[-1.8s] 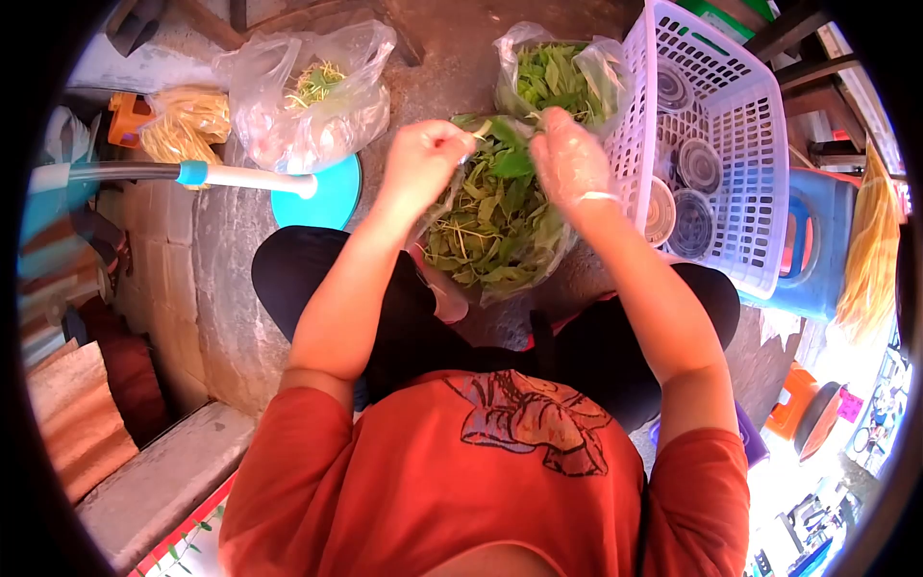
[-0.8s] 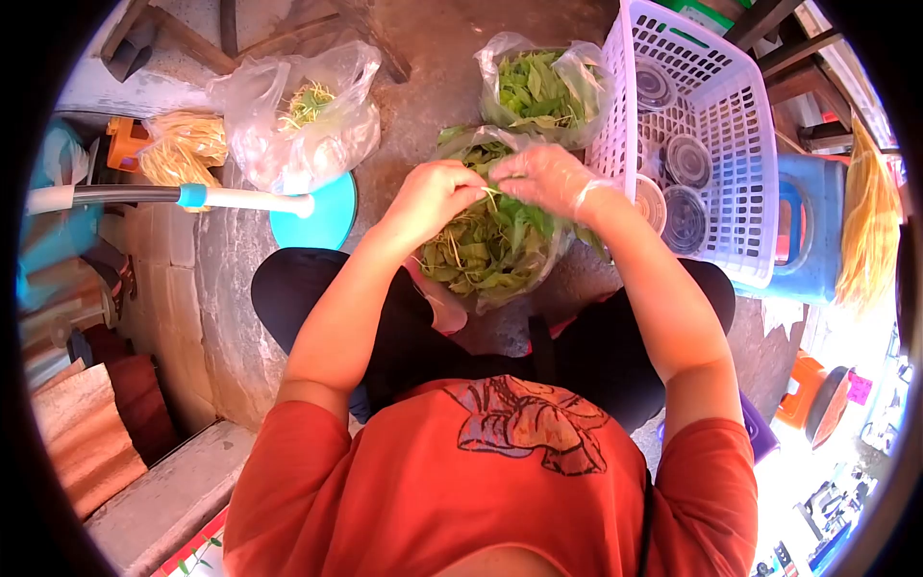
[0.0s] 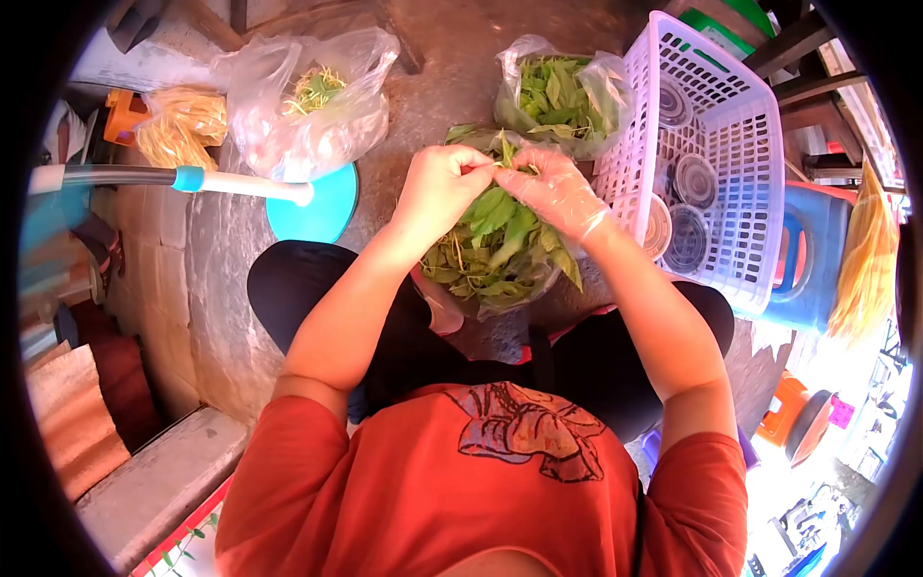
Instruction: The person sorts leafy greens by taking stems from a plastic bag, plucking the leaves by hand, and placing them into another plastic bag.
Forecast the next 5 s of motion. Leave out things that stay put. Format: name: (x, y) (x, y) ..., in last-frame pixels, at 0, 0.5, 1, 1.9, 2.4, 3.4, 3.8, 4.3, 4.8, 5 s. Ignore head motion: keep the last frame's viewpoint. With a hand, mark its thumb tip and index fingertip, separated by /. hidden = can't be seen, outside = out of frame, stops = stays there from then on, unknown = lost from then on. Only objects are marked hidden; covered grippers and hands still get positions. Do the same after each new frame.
large clear plastic bag of leafy stems: (495, 234) (495, 234) (495, 234) (495, 234) (495, 234) (495, 234) (495, 234) (500, 225) (502, 235) (508, 220)
bunch of plucked green leaves: (531, 219) (524, 219) (507, 251) (559, 83) hidden hidden hidden hidden hidden hidden
leafy green sprig: (498, 163) (498, 143) (476, 114) (352, 108) (313, 86) hidden hidden hidden hidden hidden
single green leaf: hidden hidden hidden hidden hidden (441, 34) (561, 62) hidden hidden hidden
left hand: (491, 171)/(488, 170) (493, 149)/(495, 153) (465, 127)/(472, 123) (343, 86)/(347, 84) (315, 70)/(306, 68) (441, 58)/(435, 55) (560, 74)/(548, 60) (476, 199)/(465, 171) (510, 172)/(514, 148) (485, 236)/(500, 210)
right hand: (504, 174)/(514, 179) (508, 168)/(506, 167) (483, 209)/(484, 204) (577, 66)/(579, 60) (597, 117)/(594, 97) (626, 99)/(618, 90) (637, 101)/(627, 90) (627, 108)/(616, 100) (527, 223)/(523, 212) (575, 197)/(569, 187)

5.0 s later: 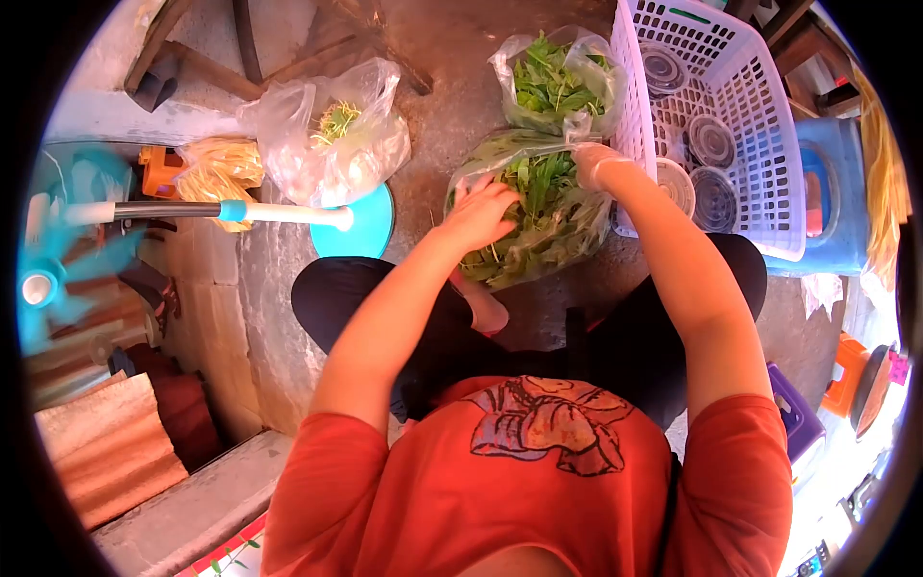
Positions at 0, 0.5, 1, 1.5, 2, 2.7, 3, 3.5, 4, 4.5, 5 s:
leafy green sprig: hidden hidden (500, 174) (495, 194) (488, 168) (470, 164) (468, 166) (492, 143) (505, 190) (497, 178) (439, 140)
bunch of plucked green leaves: hidden hidden hidden hidden (518, 134) (534, 165) (502, 198) (528, 177) (534, 161) (549, 156) (519, 195)
left hand: (507, 225)/(516, 198) (454, 200)/(466, 186) (502, 211)/(504, 205) (488, 193)/(485, 186) (479, 171)/(484, 171) (471, 151)/(476, 156) (473, 149)/(477, 155) (477, 156)/(482, 150) (509, 199)/(501, 200) (501, 193)/(498, 195) (471, 156)/(463, 154)
right hand: (588, 175)/(582, 167) (589, 210)/(583, 198) (541, 181)/(530, 165) (526, 182)/(517, 178) (526, 136)/(509, 143) (524, 134)/(518, 140) (472, 178)/(481, 183) (522, 152)/(528, 154) (530, 131)/(531, 128) (541, 120)/(539, 120) (491, 165)/(493, 165)

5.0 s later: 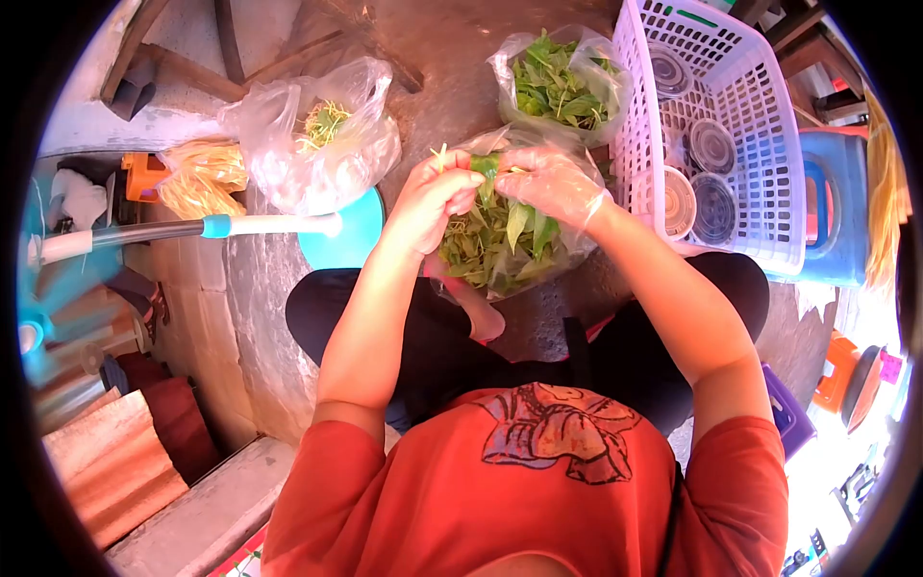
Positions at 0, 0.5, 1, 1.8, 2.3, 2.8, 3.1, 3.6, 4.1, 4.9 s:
leafy green sprig: (441, 159) (411, 149) (449, 167) (448, 169) (302, 120) hidden hidden hidden hidden hidden
bunch of plucked green leaves: (526, 216) (524, 196) (530, 215) (512, 212) (535, 176) (550, 156) (559, 152) (528, 206) (528, 203) (542, 68)
small leafy green sprig: hidden hidden hidden hidden hidden hidden (485, 152) (493, 183) (496, 174) (404, 113)
left hand: (476, 177)/(467, 173) (453, 167)/(450, 180) (492, 159)/(487, 152) (469, 152)/(471, 156) (299, 96)/(299, 106) (460, 211)/(473, 203) (476, 184)/(476, 190) (492, 181)/(493, 194) (487, 176)/(491, 185) (401, 120)/(409, 124)
right hand: (497, 185)/(498, 182) (503, 154)/(497, 142) (517, 175)/(522, 174) (498, 167)/(497, 177) (540, 126)/(535, 132) (561, 107)/(553, 108) (570, 93)/(562, 104) (514, 185)/(505, 170) (513, 152)/(515, 162) (544, 52)/(551, 45)

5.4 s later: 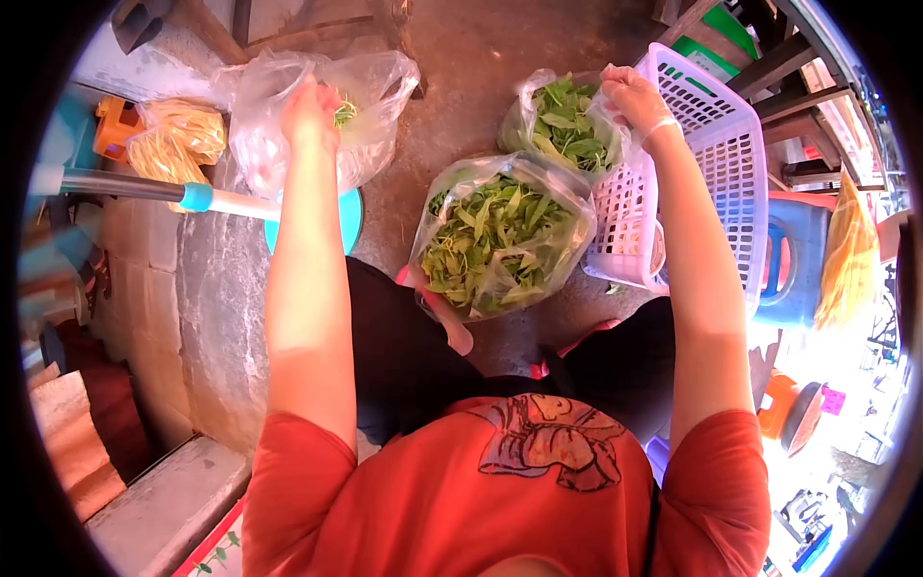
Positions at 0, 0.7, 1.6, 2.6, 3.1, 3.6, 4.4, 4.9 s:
leafy green sprig: hidden (503, 209) (532, 197) (524, 179) (336, 84) hidden hidden hidden
bunch of plucked green leaves: hidden hidden (547, 233) (545, 253) (548, 227) (589, 184) (542, 244) (560, 230)
leafy green sprig: hidden hidden hidden hidden hidden hidden (526, 176) (542, 190)
left hand: (310, 76)/(315, 78) (499, 219)/(491, 212) (513, 211)/(504, 209) (520, 184)/(517, 191) (334, 86)/(332, 85) (473, 226)/(481, 220) (524, 182)/(523, 184) (531, 199)/(532, 193)
right hand: (602, 84)/(599, 76) (623, 167)/(611, 155) (552, 196)/(556, 190) (531, 201)/(527, 209) (550, 189)/(545, 194) (607, 146)/(598, 152) (527, 225)/(525, 203) (552, 186)/(536, 180)

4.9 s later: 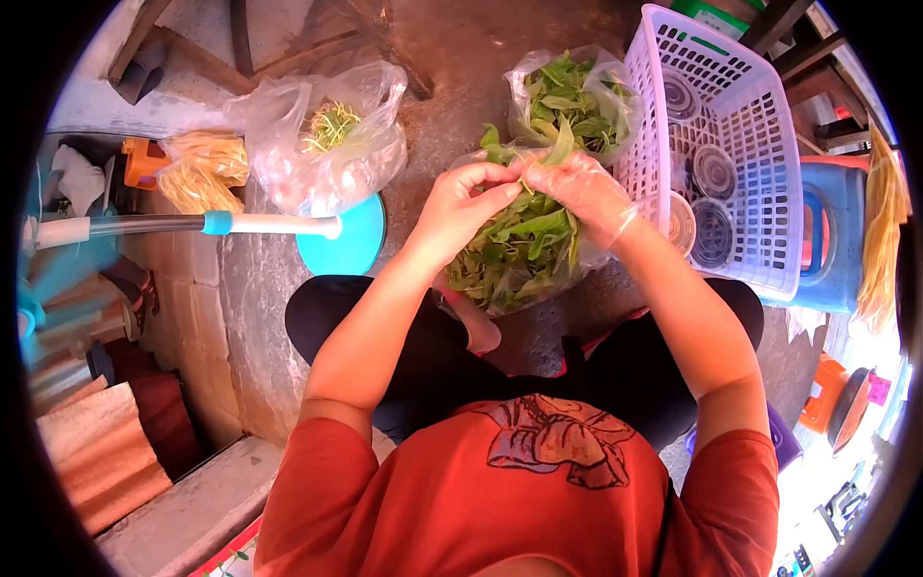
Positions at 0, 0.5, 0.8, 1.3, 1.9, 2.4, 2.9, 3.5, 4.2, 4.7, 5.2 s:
bunch of plucked green leaves: (545, 219) (535, 226) (531, 227) (537, 224) (538, 205) (523, 251) (557, 185) (590, 157) (571, 183) (538, 196) (542, 191)
leafy green sprig: (522, 179) (520, 183) (509, 189) (504, 166) (459, 174) (480, 186) (329, 129) hidden hidden hidden hidden
leafy green sprig: hidden hidden hidden hidden hidden hidden hidden (476, 207) (510, 218) (501, 178) (499, 174)
left hand: (512, 190)/(515, 183) (508, 193)/(503, 193) (507, 197)/(501, 195) (480, 162)/(485, 167) (430, 135)/(441, 141) (456, 143)/(466, 153) (317, 121)/(319, 118) (477, 212)/(476, 211) (495, 197)/(493, 196) (502, 185)/(486, 163) (500, 184)/(493, 180)
right hand: (528, 174)/(517, 169) (528, 194)/(520, 172) (536, 197)/(530, 187) (522, 181)/(527, 175) (536, 162)/(539, 170) (507, 222)/(510, 212) (559, 140)/(558, 137) (604, 113)/(594, 107) (565, 149)/(560, 140) (541, 183)/(541, 164) (546, 175)/(543, 153)

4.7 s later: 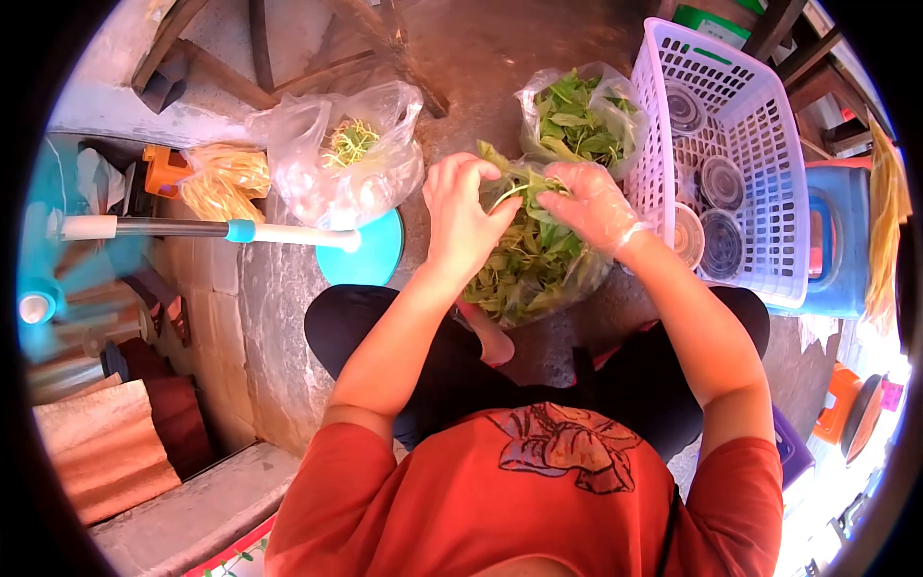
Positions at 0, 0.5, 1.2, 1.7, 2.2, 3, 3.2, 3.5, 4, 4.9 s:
bunch of plucked green leaves: (545, 209) (548, 204) (539, 224) (574, 159) (598, 150) (587, 198) (564, 242) (589, 261) (585, 191) (556, 189)
leafy green sprig: (509, 192) (508, 189) (525, 187) (350, 132) hidden hidden hidden hidden hidden hidden
small leafy green sprig: hidden hidden hidden hidden (512, 234) (515, 216) (524, 202) (556, 210) (565, 177) (455, 110)
left hand: (510, 199)/(495, 178) (509, 198)/(502, 194) (521, 193)/(525, 205) (349, 124)/(325, 128) (508, 249)/(515, 247) (503, 228)/(504, 221) (505, 219)/(501, 211) (538, 222)/(532, 215) (561, 172)/(556, 169) (461, 93)/(460, 93)
right hand: (547, 196)/(547, 179) (552, 189)/(548, 168) (550, 195)/(543, 180) (598, 129)/(592, 124) (618, 109)/(607, 110) (570, 171)/(570, 147) (542, 205)/(549, 191) (565, 222)/(566, 205) (597, 152)/(596, 151) (563, 157)/(556, 155)

